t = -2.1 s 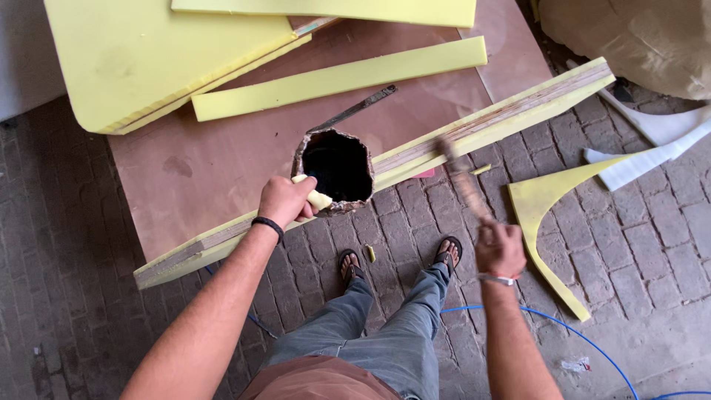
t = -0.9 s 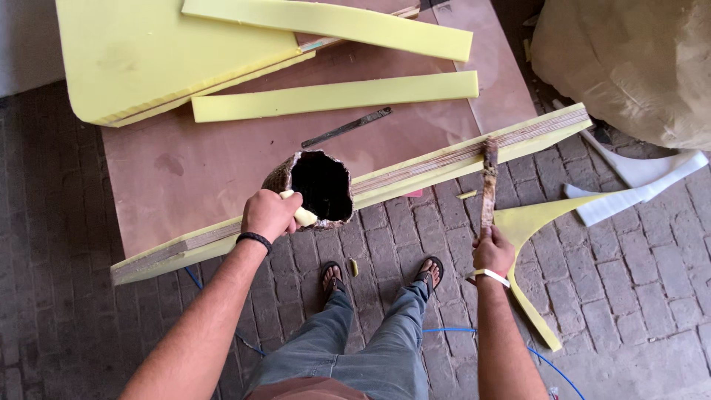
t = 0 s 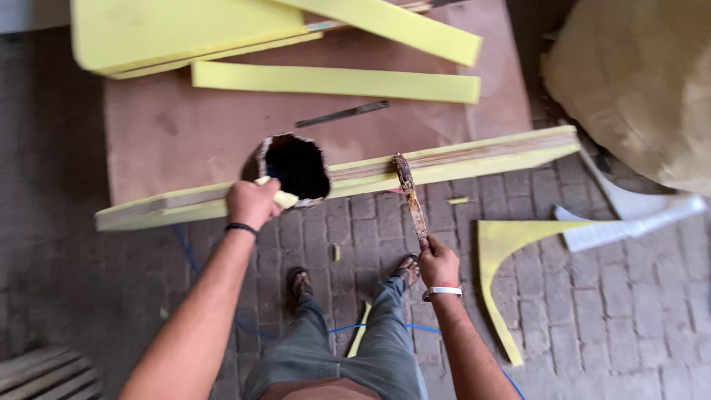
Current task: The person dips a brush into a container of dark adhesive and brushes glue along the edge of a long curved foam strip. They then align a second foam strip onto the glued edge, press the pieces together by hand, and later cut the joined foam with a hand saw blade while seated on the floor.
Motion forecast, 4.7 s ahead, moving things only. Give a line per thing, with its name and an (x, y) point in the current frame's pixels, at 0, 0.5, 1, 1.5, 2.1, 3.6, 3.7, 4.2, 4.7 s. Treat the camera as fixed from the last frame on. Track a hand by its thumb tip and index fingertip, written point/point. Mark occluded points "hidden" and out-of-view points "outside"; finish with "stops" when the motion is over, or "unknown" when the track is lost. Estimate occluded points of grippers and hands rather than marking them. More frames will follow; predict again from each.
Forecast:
glue-crusted can with yellow foam grip: (291, 171) (221, 186) (208, 190) (197, 177) (166, 186) (146, 196) (145, 199) (162, 196) (187, 191)
wooden-handled glue brush: (412, 200) (330, 202) (252, 190) (304, 206) (264, 202) (243, 218) (242, 214) (312, 206) (400, 200)
left hand: (276, 181)/(275, 205) (205, 196)/(208, 220) (202, 194)/(203, 214) (181, 189)/(187, 209) (149, 198)/(157, 223) (129, 208)/(137, 227) (129, 212)/(136, 229) (146, 206)/(155, 225) (169, 202)/(175, 221)
right hand: (421, 241)/(424, 235) (361, 239)/(365, 229) (279, 207)/(285, 203) (329, 246)/(332, 240) (292, 233)/(292, 223) (272, 244)/(265, 238) (279, 245)/(272, 237) (334, 252)/(335, 236) (397, 239)/(393, 249)

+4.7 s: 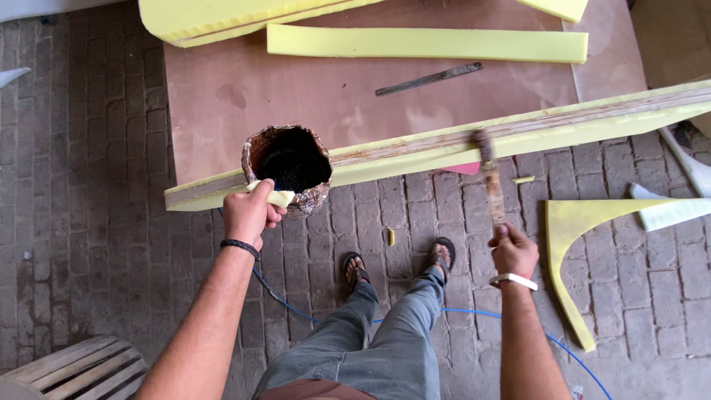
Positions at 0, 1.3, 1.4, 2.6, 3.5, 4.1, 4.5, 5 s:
glue-crusted can with yellow foam grip: (288, 169) (424, 139) (416, 141) (201, 196) (174, 198) (189, 197) (192, 199) (187, 192)
wooden-handled glue brush: (492, 183) (652, 149) (608, 156) (263, 181) (284, 199) (335, 220) (317, 221) (290, 219)
left hand: (269, 181)/(274, 201) (403, 151)/(406, 173) (395, 152)/(399, 176) (192, 206)/(201, 230) (157, 211)/(167, 236) (172, 203)/(171, 230) (176, 205)/(172, 231) (168, 202)/(172, 226)
right hand: (491, 226)/(483, 237) (639, 188)/(622, 197) (595, 200)/(582, 210) (305, 197)/(304, 188) (314, 235)/(317, 227) (328, 266)/(334, 260) (319, 272)/(322, 267) (316, 262)/(319, 265)

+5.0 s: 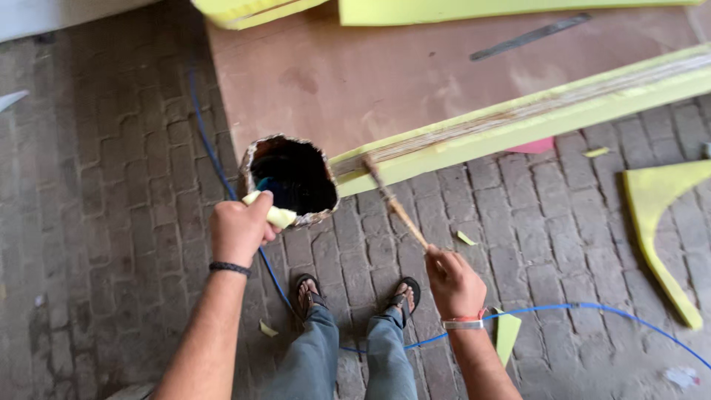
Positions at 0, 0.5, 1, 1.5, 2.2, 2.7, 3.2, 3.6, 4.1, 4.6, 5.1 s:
glue-crusted can with yellow foam grip: (290, 180) (230, 203) (183, 212) (183, 225) (206, 223) (226, 219) (206, 216) (199, 225) (200, 229) (212, 227) (208, 230)
wooden-handled glue brush: (397, 206) (378, 213) (309, 238) (289, 253) (295, 227) (270, 225) (334, 228) (308, 214) (376, 204) (365, 208) (302, 236)
left hand: (270, 194)/(275, 223) (206, 223)/(208, 254) (162, 229)/(165, 257) (162, 241)/(165, 267) (187, 237)/(190, 266) (225, 228)/(223, 245) (192, 228)/(201, 254) (180, 239)/(187, 268) (179, 244)/(183, 276) (193, 241)/(194, 273) (186, 245)/(190, 276)
right hand: (440, 252)/(443, 255) (394, 259)/(394, 253) (334, 283)/(333, 278) (313, 295)/(319, 292) (315, 265)/(325, 265) (304, 238)/(310, 240) (364, 271)/(370, 263) (339, 261)/(332, 243) (386, 264)/(383, 251) (404, 258)/(401, 243) (337, 271)/(340, 265)

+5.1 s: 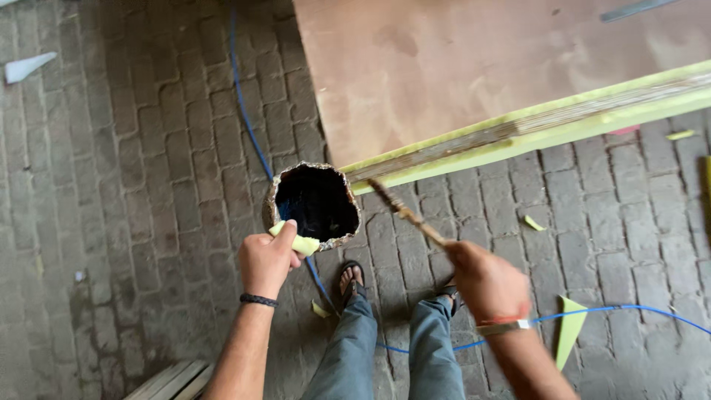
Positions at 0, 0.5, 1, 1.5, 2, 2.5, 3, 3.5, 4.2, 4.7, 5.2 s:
glue-crusted can with yellow foam grip: (314, 207) (315, 212) (408, 193) (559, 151) outside outside outside outside (445, 170) (249, 180) (193, 126)
wooden-handled glue brush: (411, 217) (441, 202) (596, 170) outside outside outside outside outside (526, 116) (366, 179) (249, 100)
left hand: (293, 223)/(297, 257) (294, 229)/(298, 264) (379, 208)/(377, 249) (530, 162)/(516, 206) outside/(699, 115) outside outside outside (430, 203)/(457, 240) (232, 207)/(261, 238) (183, 137)/(185, 175)
right hand: (458, 257)/(457, 250) (484, 259)/(474, 240) (623, 230)/(620, 225) outside outside outside outside outside (587, 137)/(578, 134) (404, 184)/(403, 178) (343, 105)/(337, 109)

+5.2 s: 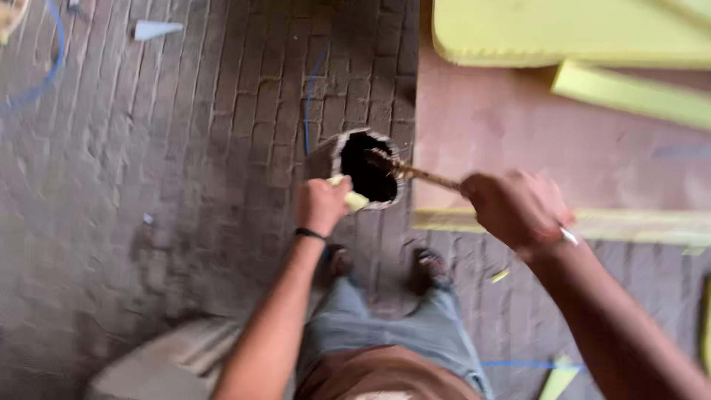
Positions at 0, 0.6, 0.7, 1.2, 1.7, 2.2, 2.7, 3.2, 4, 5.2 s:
glue-crusted can with yellow foam grip: (358, 170) (381, 201) (381, 207) (377, 223) (384, 221) (372, 226) (369, 233) (371, 243) (368, 241) (365, 237)
wooden-handled glue brush: (416, 173) (432, 228) (438, 244) (418, 288) (419, 276) (412, 267) (430, 290) (420, 280) (421, 258) (437, 282)
left hand: (352, 177)/(339, 200) (369, 204)/(356, 226) (371, 209)/(357, 231) (370, 225)/(358, 243) (374, 223)/(364, 239) (362, 227)/(350, 244) (357, 234)/(345, 251) (360, 243)/(347, 260) (356, 241)/(342, 258) (351, 237)/(339, 254)
right hand: (484, 200)/(475, 198) (454, 264)/(454, 261) (465, 290)/(468, 281) (426, 337)/(435, 329) (410, 316)/(418, 315) (402, 300)/(409, 303) (419, 322)/(424, 323) (418, 314)/(422, 314) (405, 293)/(411, 295) (424, 320)/(430, 322)

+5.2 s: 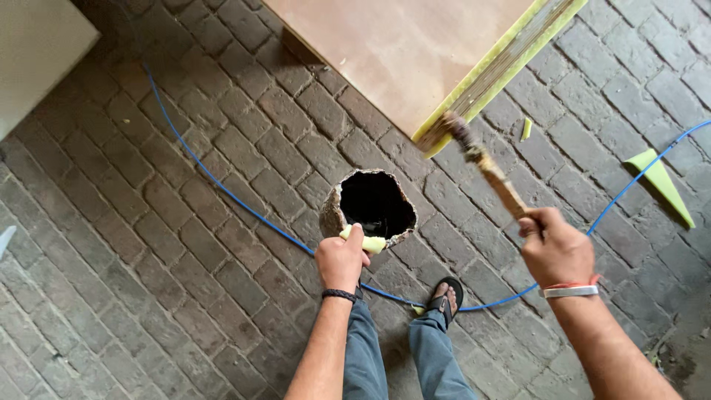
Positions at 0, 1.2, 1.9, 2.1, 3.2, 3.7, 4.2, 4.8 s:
glue-crusted can with yellow foam grip: (371, 209) (387, 177) (434, 107) (453, 78) outside outside outside outside
wooden-handled glue brush: (490, 170) (515, 136) (537, 82) (604, 23) outside outside outside outside
left hand: (358, 224)/(365, 255) (364, 194)/(364, 232) (412, 106)/(392, 146) (425, 73)/(403, 124) outside outside outside outside
right hand: (523, 220)/(529, 216) (534, 196)/(532, 189) (543, 136)/(547, 121) (608, 73)/(597, 77) outside outside outside outside

